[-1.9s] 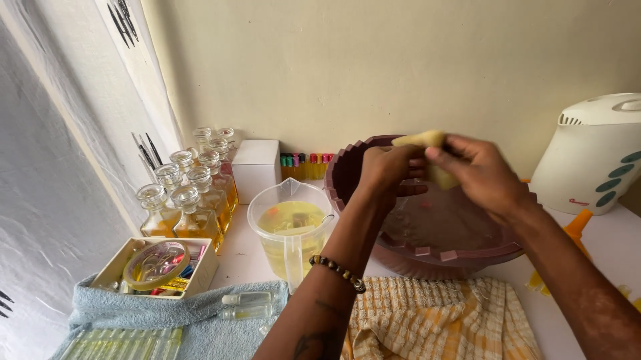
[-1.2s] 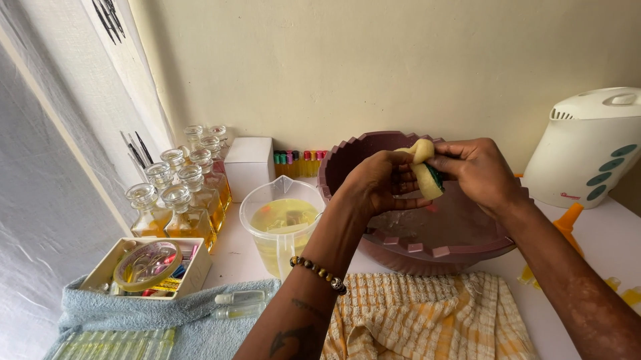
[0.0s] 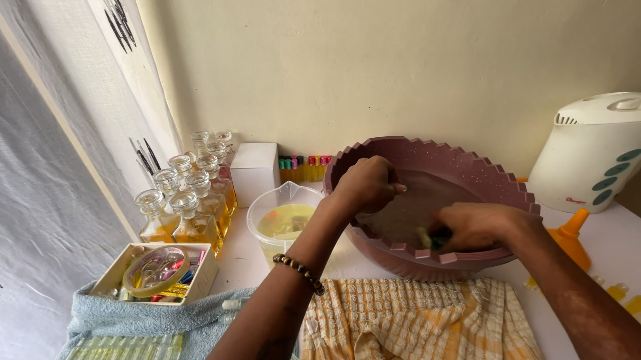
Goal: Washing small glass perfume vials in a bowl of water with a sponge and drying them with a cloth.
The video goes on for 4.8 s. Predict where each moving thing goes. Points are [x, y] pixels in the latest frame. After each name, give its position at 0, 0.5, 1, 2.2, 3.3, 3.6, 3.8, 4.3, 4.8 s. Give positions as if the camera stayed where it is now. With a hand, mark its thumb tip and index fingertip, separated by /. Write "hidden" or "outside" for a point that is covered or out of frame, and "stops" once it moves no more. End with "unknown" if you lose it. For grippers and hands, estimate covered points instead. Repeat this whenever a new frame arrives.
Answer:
yellow and green sponge: [433, 236] [429, 193] [416, 184] [431, 181] [436, 242] stops
orange and white checked cloth: [421, 323] [421, 323] [421, 323] [421, 323] [421, 323] [421, 323] [421, 323] [421, 323] outside
left hand: [404, 187]/[395, 191] [391, 189]/[387, 198] [410, 188]/[413, 189] [414, 176]/[410, 177] [390, 178]/[389, 174] [354, 191]/[386, 154] [362, 210]/[388, 169] [340, 341]/[343, 323] [348, 336]/[346, 331]
right hand: [432, 258]/[436, 250] [439, 181]/[427, 176] [416, 186]/[415, 167] [424, 161]/[424, 165] [432, 162]/[426, 154] [450, 198]/[444, 200] [431, 188]/[438, 181] [349, 333]/[350, 326] [350, 337]/[348, 328]

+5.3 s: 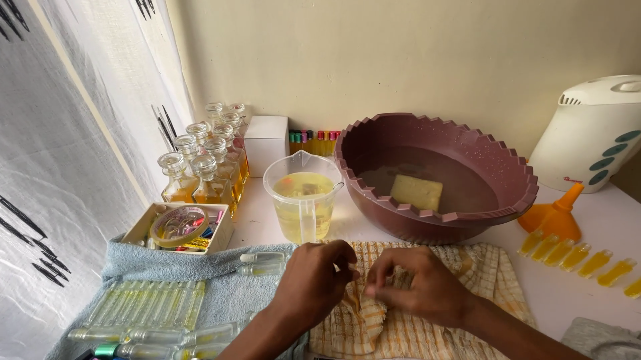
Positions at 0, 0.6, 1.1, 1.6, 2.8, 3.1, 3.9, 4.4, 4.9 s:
small clear vial stopper: hidden [367, 277] [348, 253] [343, 254] [349, 244] [353, 243] hidden hidden hidden
left hand: [354, 273]/[353, 267] [375, 281]/[366, 276] [354, 261]/[351, 256] [358, 265]/[345, 257] [348, 245]/[349, 241] [351, 249]/[351, 243] [354, 250]/[358, 254] [359, 254]/[360, 260] [362, 263]/[361, 254]
right hand: [367, 293]/[376, 289] [379, 245]/[382, 250] [355, 278]/[350, 243] [358, 252]/[343, 244] [365, 242]/[358, 254] [363, 248]/[358, 242] [359, 262]/[355, 243] [358, 266]/[353, 242] [372, 256]/[374, 254]

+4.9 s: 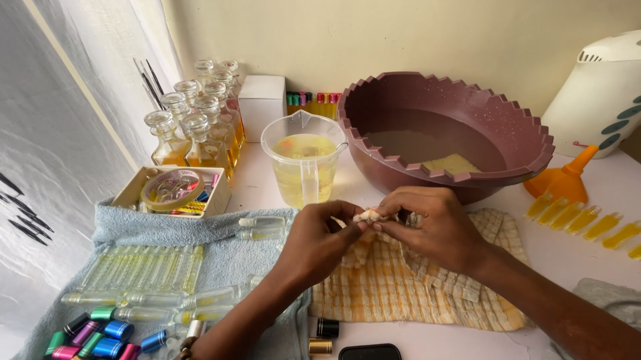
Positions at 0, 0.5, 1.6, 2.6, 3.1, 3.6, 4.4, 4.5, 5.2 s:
orange and white checked cloth: [412, 275] [412, 276] [413, 273] [413, 274] [412, 270] [412, 264] [415, 257] [416, 258] [411, 267]
left hand: [365, 228]/[363, 219] [373, 231]/[379, 228] [367, 227]/[361, 230] [355, 234]/[359, 232] [357, 212]/[350, 217] [357, 222]/[355, 227] [361, 218]/[349, 230] [352, 220]/[354, 224] [357, 219]/[361, 219]
right hand: [376, 220]/[379, 218] [374, 229]/[386, 234] [373, 231]/[375, 232] [367, 234]/[365, 237] [362, 208]/[364, 231] [359, 220]/[380, 241] [361, 218]/[349, 232] [365, 215]/[351, 229] [365, 222]/[364, 225]

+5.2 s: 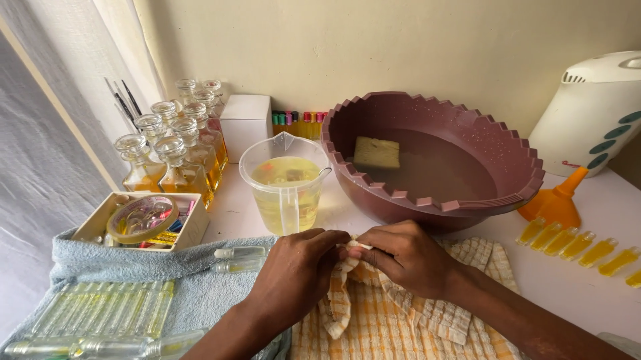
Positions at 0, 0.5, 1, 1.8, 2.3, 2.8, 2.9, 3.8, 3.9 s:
left hand: [342, 250]/[347, 249] [351, 247]/[345, 250] [341, 250]/[332, 258] [333, 256]/[329, 264] [341, 253]/[333, 261] [341, 257]/[338, 261] [345, 258]/[337, 262] [334, 250]/[330, 257] [334, 249]/[327, 263]
right hand: [351, 254]/[350, 257] [354, 247]/[350, 241] [350, 249]/[342, 249] [343, 258]/[346, 255] [348, 257]/[357, 262] [348, 251]/[370, 261] [348, 250]/[366, 260] [354, 254]/[354, 239] [357, 249]/[353, 243]

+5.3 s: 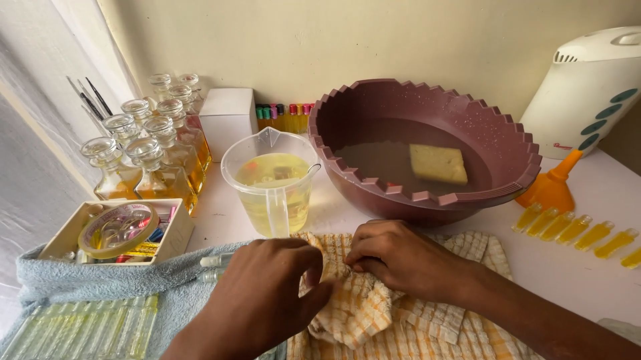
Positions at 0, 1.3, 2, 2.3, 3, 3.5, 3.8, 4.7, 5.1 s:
left hand: [331, 291]/[313, 292] [376, 336]/[361, 285] [374, 345]/[370, 277] [374, 351]/[369, 282] [380, 359]/[376, 264] [377, 355]/[370, 266] outside/[373, 264] stops
right hand: [352, 265]/[347, 264] [373, 301]/[376, 309] [367, 318]/[379, 318] [360, 324]/[372, 323] [364, 298]/[371, 295] [361, 333]/[373, 326] [362, 319]/[373, 314] [361, 311]/[371, 305] [361, 313]/[370, 307]

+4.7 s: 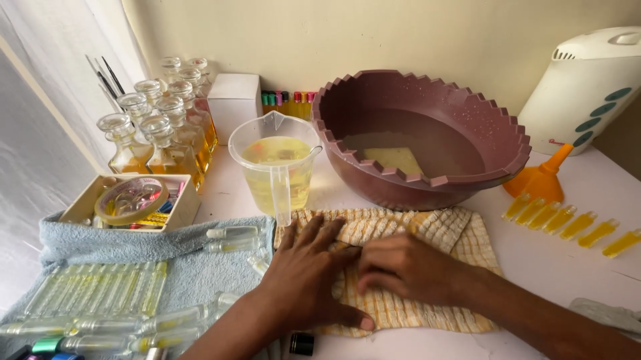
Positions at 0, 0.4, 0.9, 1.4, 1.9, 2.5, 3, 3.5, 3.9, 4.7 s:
right hand: [355, 283]/[364, 279] [355, 285]/[363, 281] [354, 286]/[366, 282] [359, 289]/[370, 279] [361, 273]/[364, 271] [362, 284]/[371, 283] [362, 278]/[371, 273] [365, 279]/[368, 277] [371, 265]/[360, 266] [358, 290]/[363, 288]

